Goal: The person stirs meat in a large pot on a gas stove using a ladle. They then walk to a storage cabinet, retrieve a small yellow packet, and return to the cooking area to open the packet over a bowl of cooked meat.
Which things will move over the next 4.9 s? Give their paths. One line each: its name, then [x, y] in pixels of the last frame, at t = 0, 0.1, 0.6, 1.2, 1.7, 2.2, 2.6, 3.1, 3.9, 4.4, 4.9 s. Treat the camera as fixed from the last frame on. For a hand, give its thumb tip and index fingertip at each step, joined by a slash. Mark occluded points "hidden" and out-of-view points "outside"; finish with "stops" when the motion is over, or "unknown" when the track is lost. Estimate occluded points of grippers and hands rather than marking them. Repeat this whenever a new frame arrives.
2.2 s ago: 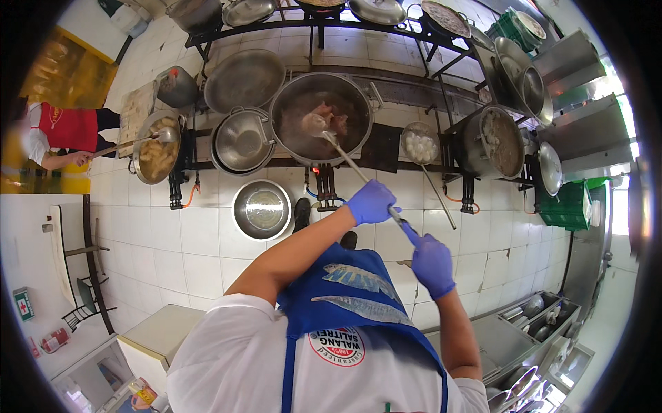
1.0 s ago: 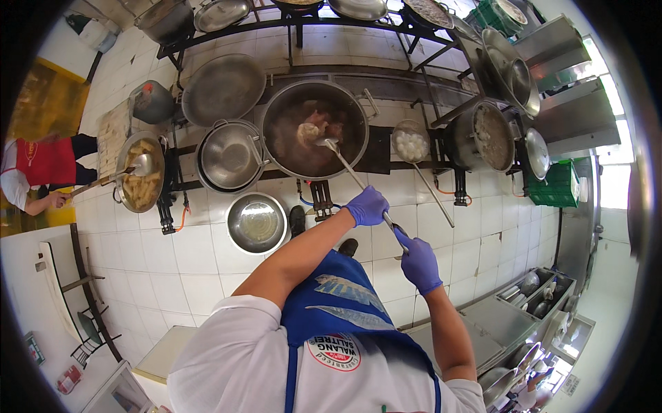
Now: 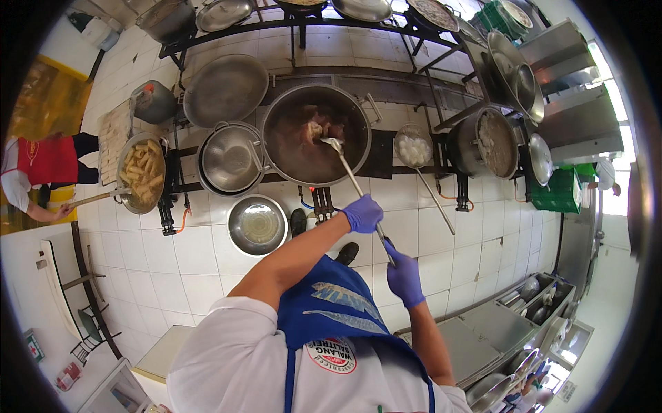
long-handled metal ladle: [357, 187] [363, 182] [348, 152] [359, 175] [360, 166] [369, 168] [362, 189] [365, 199] [377, 182] [363, 156] [360, 177]
left hand: [372, 223]/[370, 222] [379, 220]/[376, 220] [365, 176]/[360, 176] [373, 217]/[372, 212] [376, 207]/[376, 204] [384, 191]/[380, 187] [381, 228]/[377, 218] [376, 242]/[374, 233] [387, 218]/[386, 215] [375, 180]/[375, 176] [380, 204]/[377, 202]
right hand: [393, 263]/[387, 240] [394, 263]/[389, 239] [361, 194]/[364, 180] [368, 237]/[374, 220] [379, 222]/[385, 203] [383, 197]/[385, 191] [378, 240]/[379, 228] [381, 264]/[380, 249] [400, 241]/[400, 224] [371, 191]/[375, 184] [381, 212]/[383, 213]

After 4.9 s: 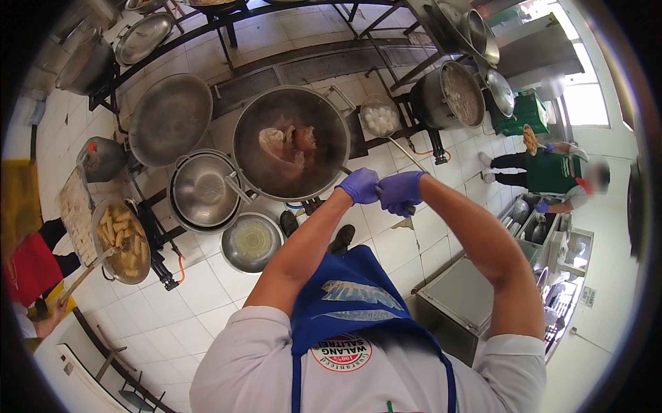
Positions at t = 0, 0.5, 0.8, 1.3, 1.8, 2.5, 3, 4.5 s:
long-handled metal ladle: [350, 173] [352, 144] [343, 160] [337, 180] [343, 190] [362, 200] [404, 159] [384, 130]
left hand: [376, 192]/[372, 190] [319, 220]/[321, 206] [252, 287]/[251, 282] [299, 330]/[302, 328] [304, 333]/[306, 330] [308, 326]/[310, 323] [316, 317]/[317, 314] [300, 320]/[303, 315]
right hand: [385, 205]/[387, 205] [360, 140]/[362, 137] [343, 169]/[342, 167] [338, 184]/[346, 186] [348, 195]/[358, 203] [368, 207]/[374, 210] [424, 166]/[422, 162] [409, 145]/[397, 132]

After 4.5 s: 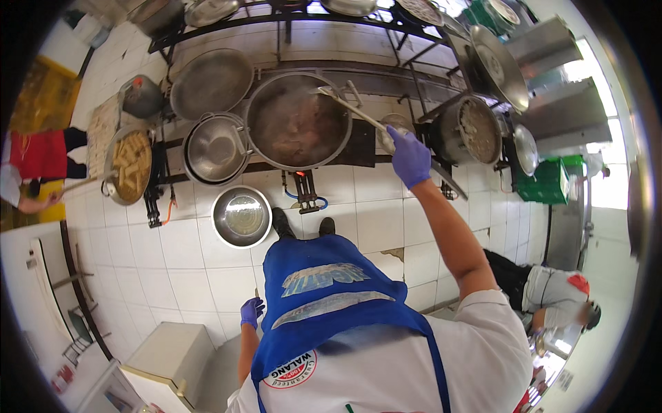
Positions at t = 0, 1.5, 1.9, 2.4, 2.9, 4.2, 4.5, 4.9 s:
long-handled metal ladle: [379, 125] [322, 97] [307, 110] [301, 126] [325, 141] [341, 143] [351, 159] [344, 148]
left hand: [254, 298]/[259, 296] [277, 322]/[281, 317] [284, 332]/[287, 328] [288, 340]/[292, 336] [280, 334]/[283, 330] [257, 315]/[262, 311] [254, 308]/[259, 304] [250, 306]/[254, 301]
right hand: [400, 145]/[391, 130] [337, 105]/[338, 102] [305, 108]/[309, 108] [301, 126]/[303, 125] [339, 144]/[341, 143] [359, 152]/[355, 144] [382, 187]/[375, 172] [365, 160]/[356, 148]

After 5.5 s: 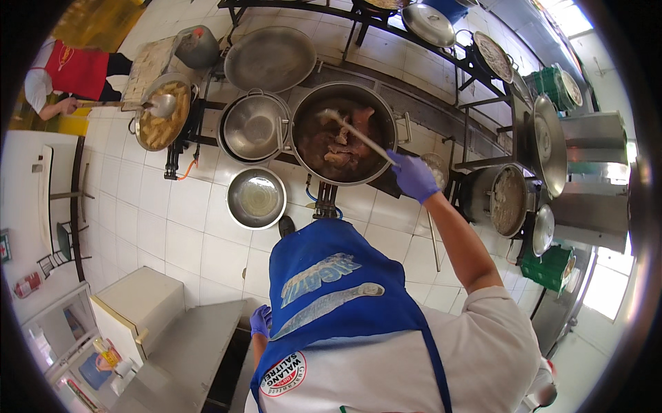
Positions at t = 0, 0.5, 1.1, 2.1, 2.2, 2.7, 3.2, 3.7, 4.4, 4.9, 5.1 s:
long-handled metal ladle: [379, 150] [361, 121] [358, 135] [368, 124] [369, 127] [409, 153] [395, 160] [403, 163] [403, 180] [379, 179] [378, 174]
left hand: [262, 306]/[266, 303] [289, 326]/[292, 323] [282, 321]/[285, 316] [276, 324]/[279, 320] [283, 329]/[286, 325] [280, 326]/[285, 324] [265, 325]/[270, 323] [250, 320]/[254, 318] [246, 307]/[251, 304] [227, 289]/[234, 288] [220, 283]/[227, 283]
right hand: [396, 167]/[390, 153] [361, 116]/[363, 115] [367, 140]/[371, 138] [371, 123]/[373, 119] [376, 125]/[377, 121] [413, 162]/[416, 166] [398, 165]/[397, 173] [411, 176]/[410, 184] [416, 207]/[417, 210] [386, 207]/[388, 210] [384, 198]/[388, 200]

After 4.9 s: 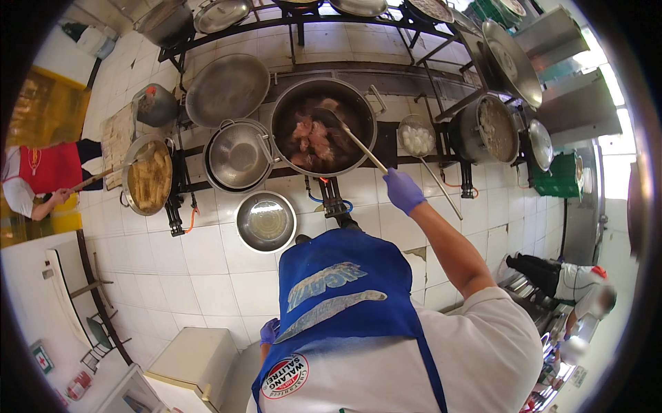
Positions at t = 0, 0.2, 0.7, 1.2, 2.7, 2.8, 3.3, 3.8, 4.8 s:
long-handled metal ladle: [369, 155] [367, 151] [380, 167] [372, 168] [354, 160] [364, 161] [365, 136] [356, 108] [398, 148]
left hand: [273, 318]/[278, 315] [264, 315]/[270, 312] [268, 316]/[272, 313] [257, 298]/[261, 295] [264, 316]/[269, 313] [266, 317]/[271, 314] [278, 322]/[282, 317] [310, 327]/[309, 322] [273, 305]/[277, 301]
right hand: [387, 178]/[390, 179] [382, 170]/[386, 171] [395, 186]/[395, 184] [385, 187]/[383, 184] [352, 170]/[352, 167] [366, 175]/[365, 172] [377, 154]/[374, 141] [362, 116]/[362, 114] [411, 157]/[407, 153]

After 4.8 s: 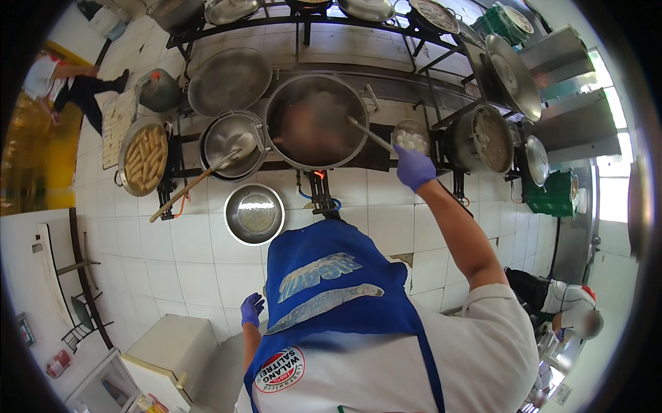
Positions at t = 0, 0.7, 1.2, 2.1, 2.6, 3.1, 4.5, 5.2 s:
long-handled metal ladle: [388, 147] [355, 128] [371, 159] [317, 115] [347, 140] [331, 143] [358, 120] [321, 107]
left hand: [253, 296]/[257, 293] [287, 324]/[290, 320] [260, 303]/[265, 299] [296, 309]/[300, 304] [281, 307]/[284, 301] [290, 311]/[293, 307] [267, 318]/[270, 313] [344, 349]/[343, 345]
right hand: [400, 156]/[397, 152] [364, 136]/[366, 137] [390, 175]/[390, 168] [324, 115]/[328, 115] [377, 144]/[361, 136] [337, 145]/[333, 142] [368, 129]/[366, 122] [317, 111]/[318, 109]

